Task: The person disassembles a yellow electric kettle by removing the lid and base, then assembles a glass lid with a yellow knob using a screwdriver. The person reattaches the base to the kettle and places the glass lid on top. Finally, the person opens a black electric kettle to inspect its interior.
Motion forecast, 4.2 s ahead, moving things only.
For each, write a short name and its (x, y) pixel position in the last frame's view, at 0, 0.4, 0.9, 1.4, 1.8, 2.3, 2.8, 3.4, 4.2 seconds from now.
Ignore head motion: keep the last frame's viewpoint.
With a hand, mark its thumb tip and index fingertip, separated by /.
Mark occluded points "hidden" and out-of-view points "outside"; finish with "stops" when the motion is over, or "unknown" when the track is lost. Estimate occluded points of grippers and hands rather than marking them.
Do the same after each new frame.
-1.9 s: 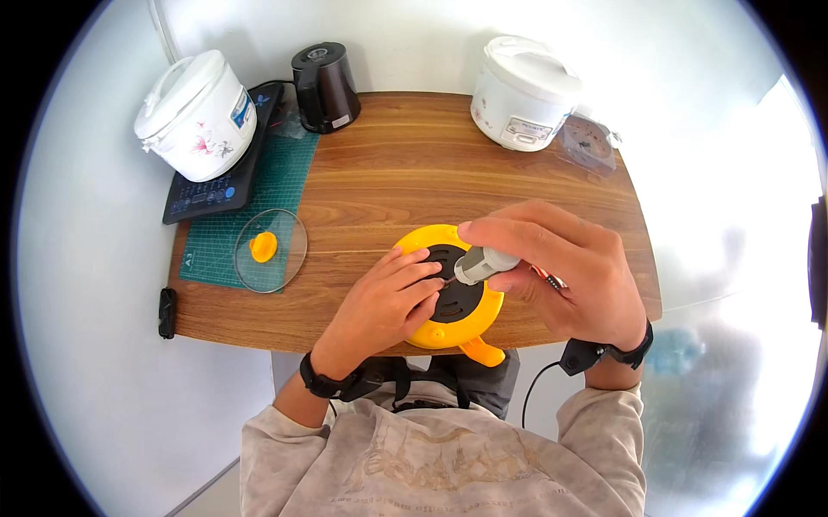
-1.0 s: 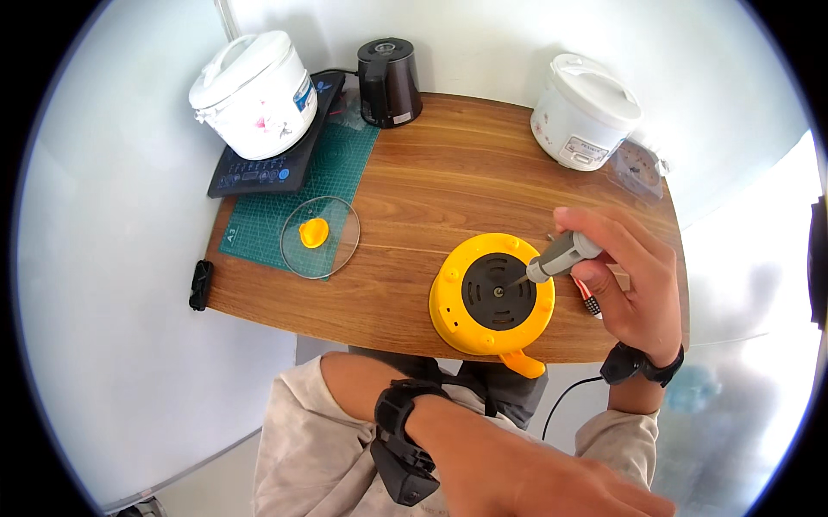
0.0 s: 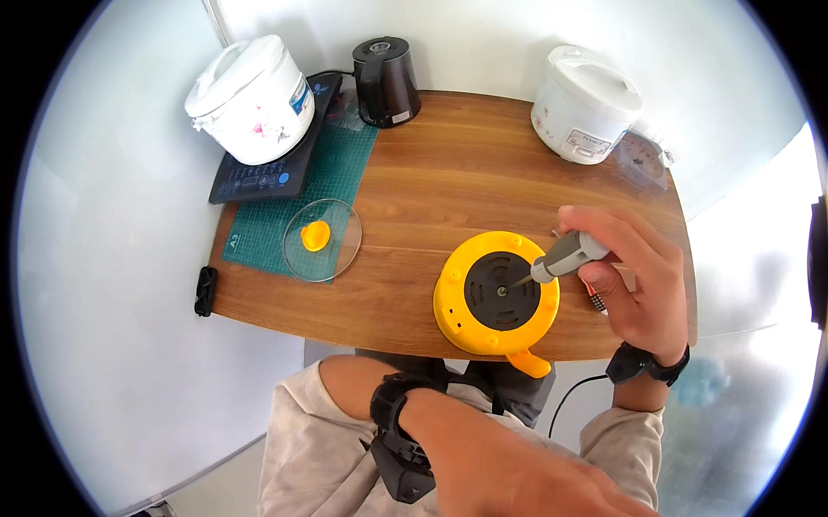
grey-handled screwdriver: (561, 258) (564, 262) (557, 248) (544, 264) (548, 263) (553, 252) (542, 236) (544, 252) (531, 255)
left hand: outside (517, 366)/(506, 346) (492, 290)/(497, 281) (497, 287)/(498, 283) (495, 286)/(496, 284) (493, 286)/(503, 269) (514, 282)/(510, 272) (509, 286)/(504, 283) (498, 289)/(506, 282)
right hand: (574, 263)/(568, 213) (572, 272)/(571, 219) (573, 248)/(561, 201) (556, 279)/(544, 224) (548, 285)/(554, 229) (518, 282)/(563, 229) (512, 240)/(543, 202) (530, 254)/(574, 236) (539, 278)/(556, 244)

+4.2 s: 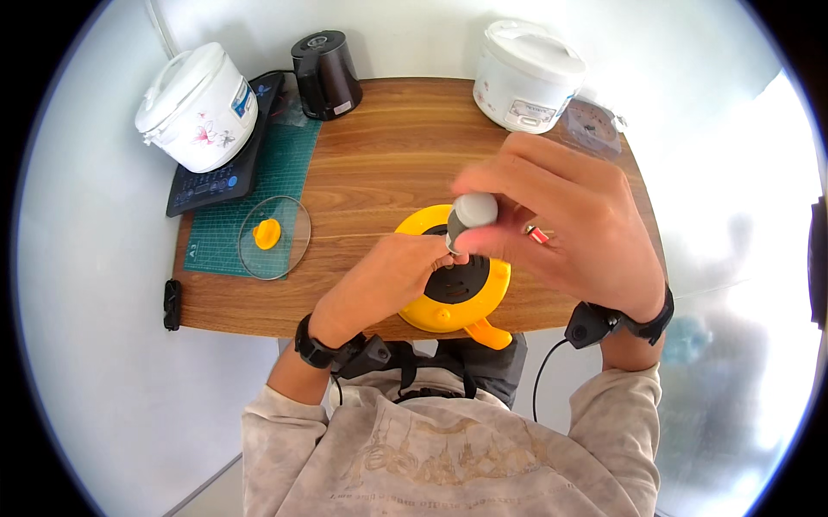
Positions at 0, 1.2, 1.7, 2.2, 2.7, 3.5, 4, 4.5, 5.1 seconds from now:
grey-handled screwdriver: (468, 221) (463, 228) (488, 224) (464, 225) (487, 214) (469, 209) (485, 208) (469, 211) (458, 205)
left hand: (445, 261)/(453, 254) (466, 258)/(466, 218) (473, 263)/(463, 221) (461, 252)/(468, 218) (473, 261)/(472, 216) (448, 247)/(460, 218) (468, 251)/(470, 213) (454, 238)/(475, 192) (457, 226)/(453, 181)
right hand: (470, 239)/(480, 200) (486, 242)/(472, 198) (464, 222)/(528, 211) (465, 245)/(462, 190) (440, 215)/(520, 202) (464, 214)/(475, 176) (449, 203)/(513, 187) (456, 217)/(499, 183) (479, 204)/(476, 163)

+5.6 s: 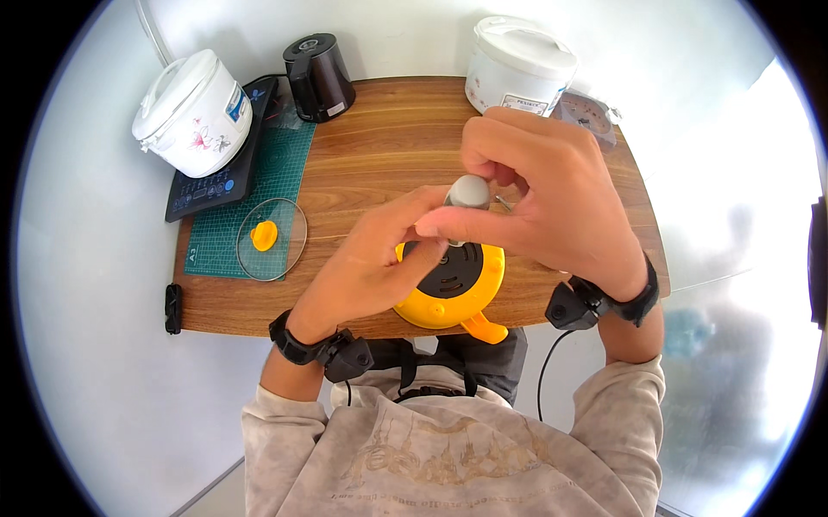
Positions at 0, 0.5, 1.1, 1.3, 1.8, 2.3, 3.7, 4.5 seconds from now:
grey-handled screwdriver: (464, 204) (480, 207) (483, 210) (480, 207) (482, 206) (482, 204) (466, 220) (466, 213)
right hand: (435, 220)/(496, 181) (452, 215)/(483, 181) (462, 222)/(485, 191) (465, 215)/(483, 187) (466, 212)/(482, 184) (462, 210)/(480, 183) (474, 241)/(474, 192) (464, 225)/(458, 180)

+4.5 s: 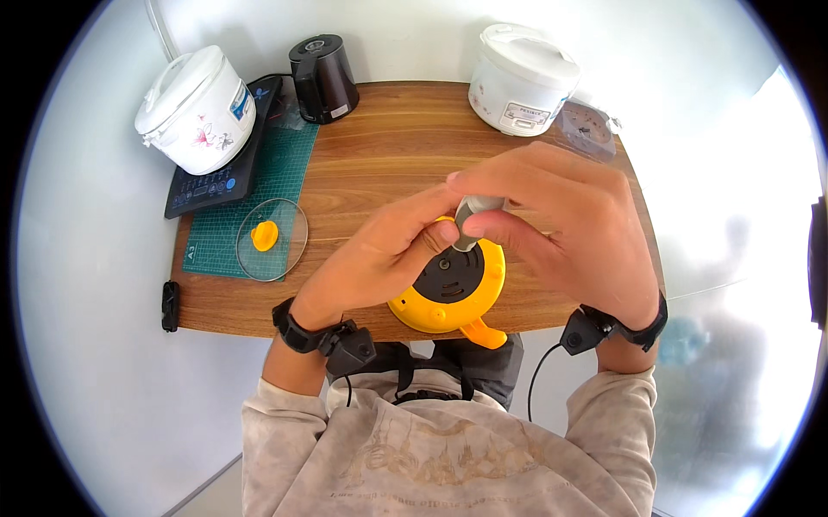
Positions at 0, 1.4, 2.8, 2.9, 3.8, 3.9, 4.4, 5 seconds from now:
grey-handled screwdriver: (471, 220) (472, 225) (482, 224) (482, 223) (462, 222) (461, 228) (444, 236) (442, 243)
left hand: (459, 239)/(474, 200) (460, 228)/(482, 192) (452, 263)/(449, 250) (454, 262)/(450, 250) (445, 259)/(445, 250) (442, 259)/(443, 254) (430, 264)/(432, 257) (427, 262)/(439, 252)
right hand: (470, 232)/(466, 188) (481, 232)/(484, 183) (444, 232)/(485, 199) (441, 224)/(486, 195) (470, 249)/(458, 191) (471, 249)/(465, 188) (465, 259)/(456, 209) (467, 259)/(450, 207)

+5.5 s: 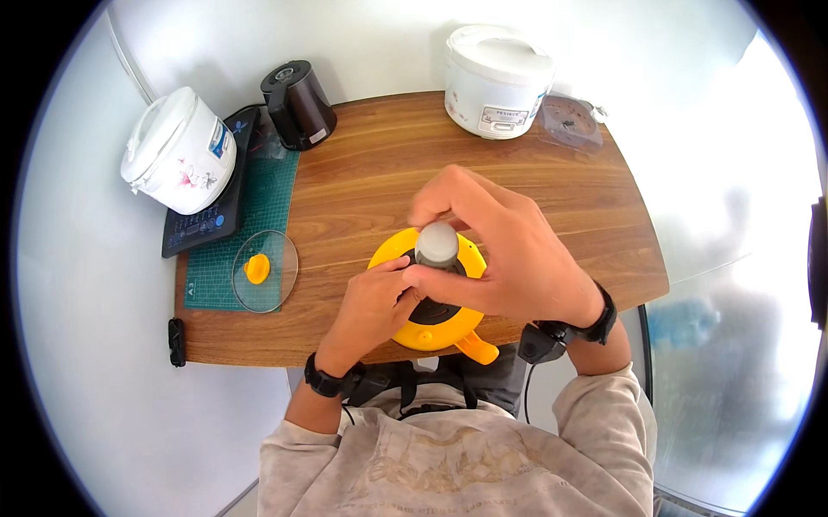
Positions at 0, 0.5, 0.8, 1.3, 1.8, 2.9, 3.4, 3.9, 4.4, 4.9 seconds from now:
grey-handled screwdriver: (436, 252) (439, 263) (428, 272) (445, 267) (441, 253) (443, 268) (440, 276) (451, 280) (430, 248) (435, 268)
left hand: (425, 286)/(423, 278) (428, 293)/(428, 276) (430, 292)/(431, 273) (422, 289)/(434, 273) (427, 285)/(429, 273) (422, 286)/(427, 276) (418, 287)/(425, 276) (425, 281)/(428, 274) (422, 282)/(426, 269) (400, 257)/(403, 227)
right hand: (418, 263)/(417, 218) (424, 305)/(418, 243) (410, 315)/(396, 256) (408, 283)/(417, 238) (429, 292)/(425, 238) (436, 292)/(404, 273) (433, 311)/(421, 266) (461, 310)/(422, 268) (418, 282)/(410, 234) (446, 292)/(415, 238)

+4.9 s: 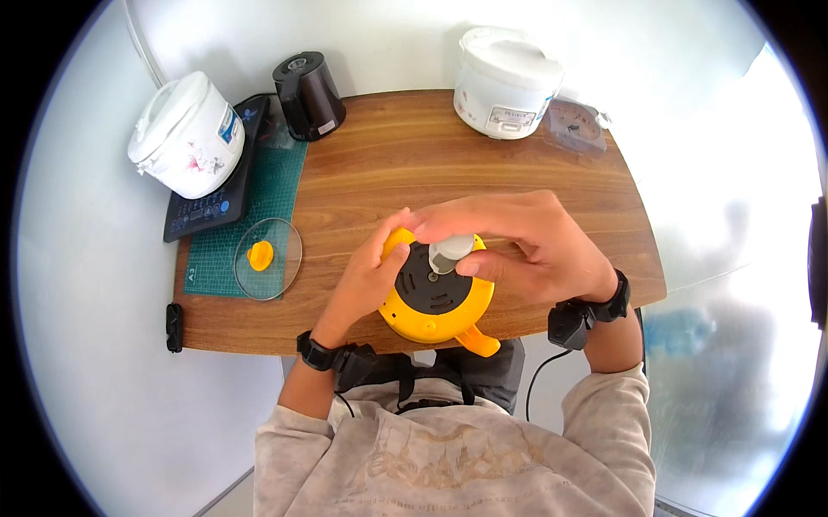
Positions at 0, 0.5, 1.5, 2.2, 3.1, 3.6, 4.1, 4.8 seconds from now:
grey-handled screwdriver: (448, 255) (450, 229) (463, 220) (450, 229) (453, 238) (463, 225) (457, 252) (560, 237)
right hand: (457, 278)/(430, 224) (443, 251)/(437, 203) (464, 227)/(447, 191) (460, 232)/(421, 185) (456, 262)/(435, 212) (433, 252)/(440, 234) (441, 282)/(432, 262) (570, 212)/(568, 201)

